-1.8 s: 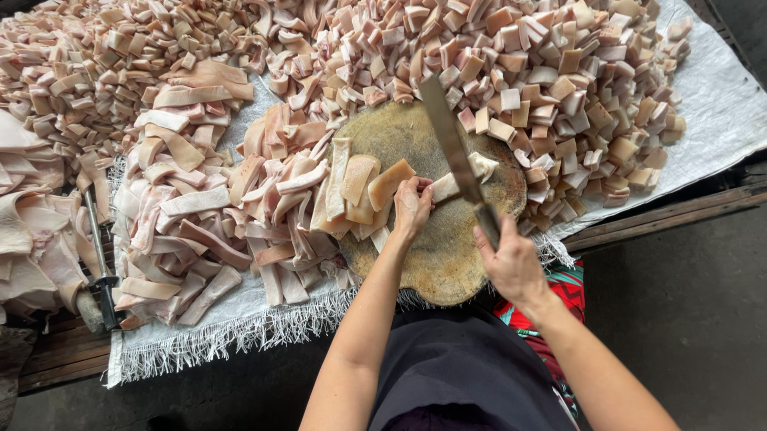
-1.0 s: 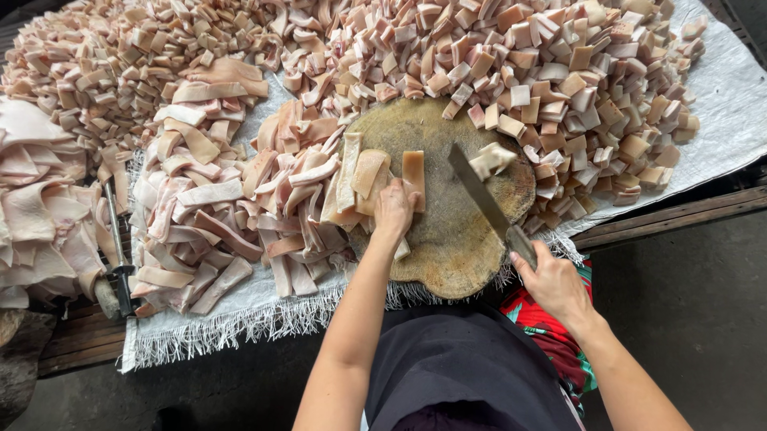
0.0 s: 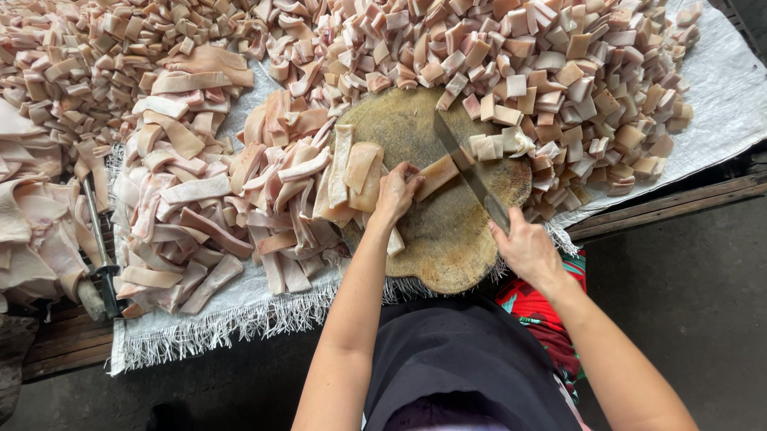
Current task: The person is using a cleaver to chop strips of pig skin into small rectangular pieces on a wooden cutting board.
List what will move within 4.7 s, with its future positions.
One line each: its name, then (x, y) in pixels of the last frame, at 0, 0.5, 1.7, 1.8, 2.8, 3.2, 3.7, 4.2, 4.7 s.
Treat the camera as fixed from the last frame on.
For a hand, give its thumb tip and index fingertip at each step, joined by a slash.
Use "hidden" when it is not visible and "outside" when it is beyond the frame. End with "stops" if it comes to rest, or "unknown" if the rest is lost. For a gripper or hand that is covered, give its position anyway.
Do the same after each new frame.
steel cleaver: (469, 171) (453, 180) (436, 193) (432, 183) (631, 156) (625, 162) (593, 170) (572, 160) (533, 168)
tan pig skin strip: (440, 174) (434, 181) (423, 189) (422, 190) hidden hidden hidden hidden hidden
left hand: (421, 178)/(416, 172) (421, 179)/(415, 174) (411, 186)/(406, 176) (412, 188)/(405, 177) (549, 231)/(558, 223) (553, 214)/(550, 209) (525, 214)/(488, 153) (496, 81)/(524, 37) (470, 58)/(505, 12)
right hand: (495, 224)/(507, 226) (481, 236)/(494, 232) (459, 237)/(475, 236) (463, 232)/(475, 238) (621, 237)/(618, 246) (622, 242)/(622, 246) (593, 243)/(593, 244) (572, 225)/(576, 227) (550, 235)/(558, 232)

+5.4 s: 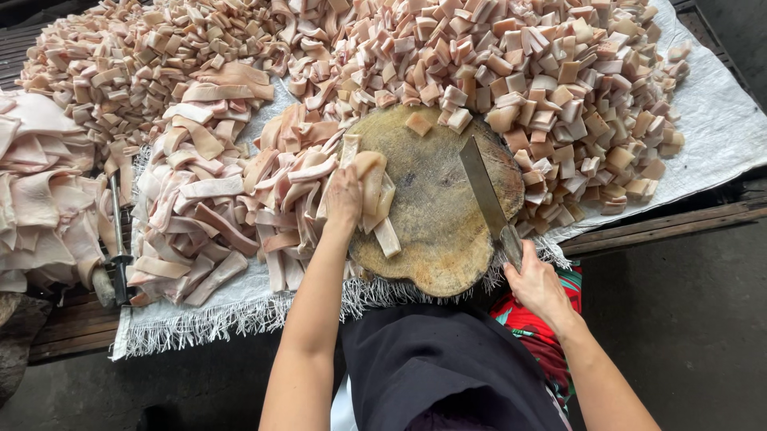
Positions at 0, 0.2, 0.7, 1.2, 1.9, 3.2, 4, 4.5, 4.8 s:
steel cleaver: (488, 199) (494, 198) (465, 169) (455, 176) (435, 158) (483, 192) (456, 131) (454, 171) (449, 137)
narrow pale pig skin strip: hidden (373, 158) (441, 195) (436, 197) (438, 194) (494, 167) stops
wide pig skin strip: (372, 180) (372, 180) (372, 180) (372, 180) (372, 180) (412, 164) (430, 190) (424, 194) (429, 190)
left hand: (361, 179)/(350, 164) (369, 172)/(369, 170) (427, 194)/(421, 192) (423, 194)/(418, 193) (422, 195)/(421, 192) (391, 180)/(396, 185) (408, 193)/(406, 186) (403, 199)/(403, 189) (410, 195)/(409, 189)
right hand: (508, 262)/(520, 247) (505, 259)/(519, 245) (486, 238)/(500, 224) (479, 232)/(490, 226) (465, 234)/(476, 224) (499, 247)/(516, 238) (482, 218)/(495, 205) (482, 226)/(493, 226) (476, 217)/(490, 204)

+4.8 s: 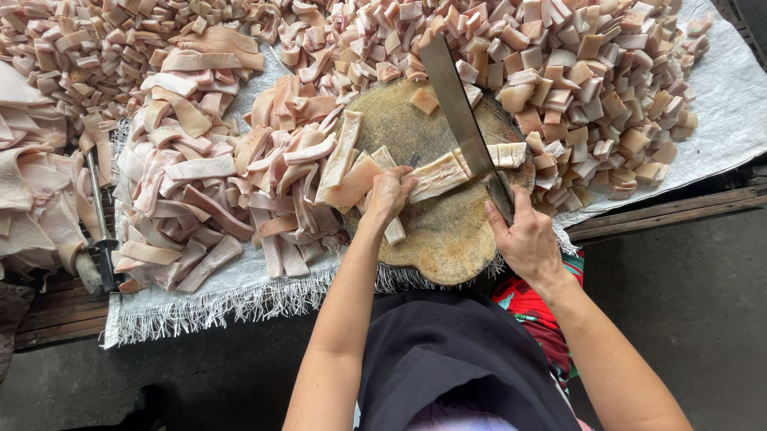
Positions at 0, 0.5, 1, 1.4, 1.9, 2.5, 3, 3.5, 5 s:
steel cleaver: (463, 120) (461, 150) (448, 165) (463, 114) (454, 129) (443, 142) (436, 163) (457, 216) (473, 152)
wide pig skin strip: (436, 176) (431, 179) (432, 177) (445, 174) (441, 173) (439, 175) (442, 178) (478, 181) (478, 181)
thin cream pig skin strip: (381, 159) (381, 159) (381, 159) (381, 159) (381, 159) (381, 159) (381, 159) (381, 159) (428, 190)
left hand: (415, 181)/(414, 174) (414, 179)/(411, 172) (411, 181)/(408, 178) (426, 178)/(424, 174) (424, 177)/(421, 169) (419, 176)/(418, 166) (418, 185)/(419, 176) (384, 197)/(374, 179) (399, 190)/(398, 187)
right hand: (491, 207)/(505, 193) (487, 214)/(498, 208) (479, 223)/(490, 224) (488, 202)/(499, 199) (482, 209)/(493, 200) (472, 215)/(484, 206) (465, 221)/(474, 226) (492, 266)/(503, 256) (496, 233)/(507, 220)

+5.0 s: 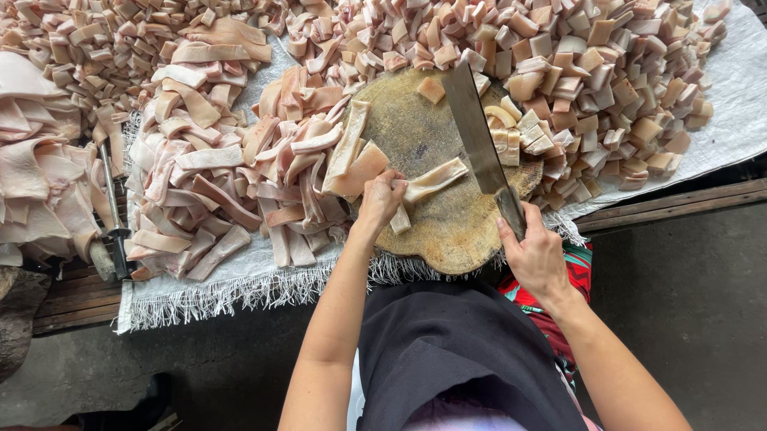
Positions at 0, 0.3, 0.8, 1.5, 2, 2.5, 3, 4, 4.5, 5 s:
steel cleaver: (479, 141) (447, 164) (440, 147) (430, 162) (447, 189) (450, 198) (449, 200) (442, 178) (436, 142) (444, 168)
thin cream pig skin strip: (434, 181) (431, 181) (436, 179) (436, 181) (437, 181) (443, 179) (446, 178) (457, 174) hidden hidden
small white pig skin strip: (399, 219) (399, 219) (399, 219) (399, 219) hidden hidden hidden (426, 183) stops
left hand: (404, 181)/(403, 178) (401, 181)/(398, 177) (406, 181)/(405, 181) (414, 176)/(409, 179) (411, 181)/(416, 176) (416, 183)/(430, 179) (415, 191)/(431, 175) (409, 187)/(422, 171) (415, 184)/(414, 173) (409, 188)/(411, 184)
right hand: (501, 222)/(513, 210) (469, 215)/(485, 206) (468, 217)/(479, 211) (462, 227)/(473, 217) (475, 243)/(488, 229) (477, 251)/(492, 235) (481, 256)/(496, 235) (476, 231)/(489, 224) (471, 219)/(484, 203) (472, 221)/(483, 215)

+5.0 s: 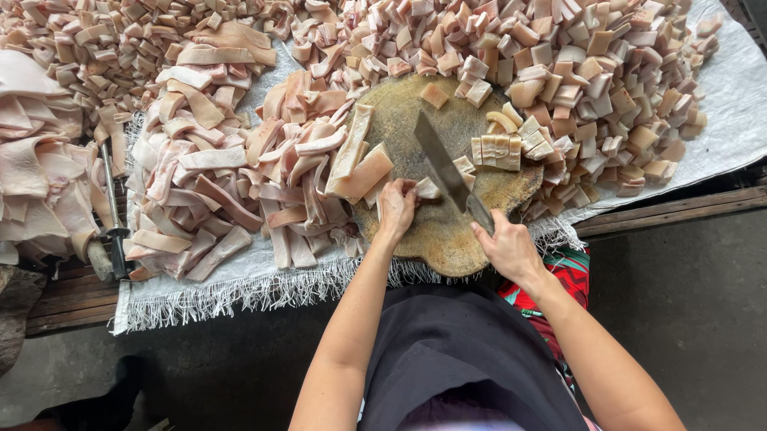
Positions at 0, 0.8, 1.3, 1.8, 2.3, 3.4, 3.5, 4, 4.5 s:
steel cleaver: (448, 171) (471, 148) (510, 175) (483, 193) (492, 184) (458, 108) (450, 158) (465, 98) (461, 136)
small white pig skin strip: (429, 187) (436, 184) (460, 115) (459, 123) (459, 123) hidden hidden hidden hidden
broad pinkish pig skin strip: (363, 174) (363, 174) (363, 174) (372, 171) (445, 187) stops
left hand: (412, 190)/(413, 186) (441, 198)/(416, 170) (449, 136)/(447, 98) (360, 189)/(360, 163) (430, 183)/(422, 182) (423, 186)/(419, 186) (423, 186)/(419, 187) (429, 181)/(426, 181) (431, 179)/(430, 178)
right hand: (475, 224)/(486, 218) (494, 226)/(501, 223) (526, 246)/(540, 236) (508, 250)/(520, 243) (515, 242)/(527, 233) (487, 208)/(499, 202) (474, 221)/(488, 219) (493, 201)/(504, 197) (487, 211)/(498, 213)

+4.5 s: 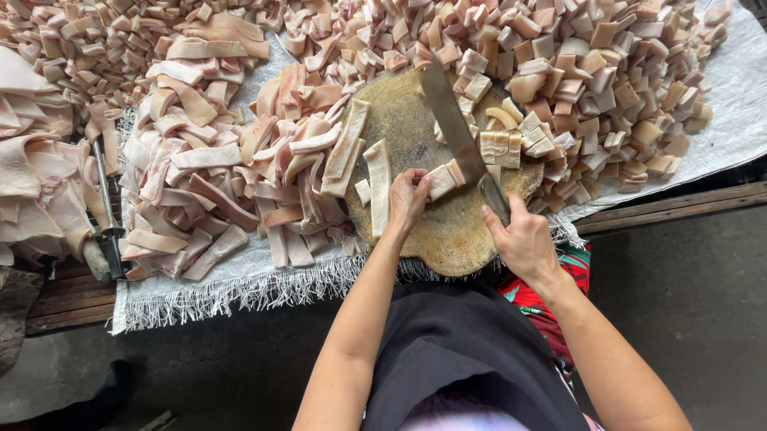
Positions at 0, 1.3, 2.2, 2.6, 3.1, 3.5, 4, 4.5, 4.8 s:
steel cleaver: (458, 134) (468, 143) (468, 193) (467, 187) (469, 182) (472, 178) (470, 176) (436, 165) (443, 125)
broad pinkish pig skin strip: (442, 180) (443, 179) (470, 155) (470, 155) (470, 155) (470, 155) (470, 155) (470, 155) hidden
long white pig skin strip: (379, 187) (379, 187) (379, 187) (379, 187) (379, 187) (434, 176) (411, 188) (403, 190) (398, 189)
left hand: (429, 177)/(427, 176) (445, 199)/(429, 171) (380, 196)/(366, 185) (380, 181)/(370, 169) (394, 204)/(372, 205) (406, 181)/(410, 177) (367, 190)/(363, 182) (374, 190)/(369, 184) (376, 191)/(370, 185)
right hand: (485, 211)/(496, 213) (489, 215)/(492, 218) (497, 248)/(511, 243) (496, 243)/(513, 234) (497, 237)/(513, 230) (499, 237)/(515, 228) (493, 233)/(507, 229) (459, 215)/(477, 213) (472, 202)/(486, 199)

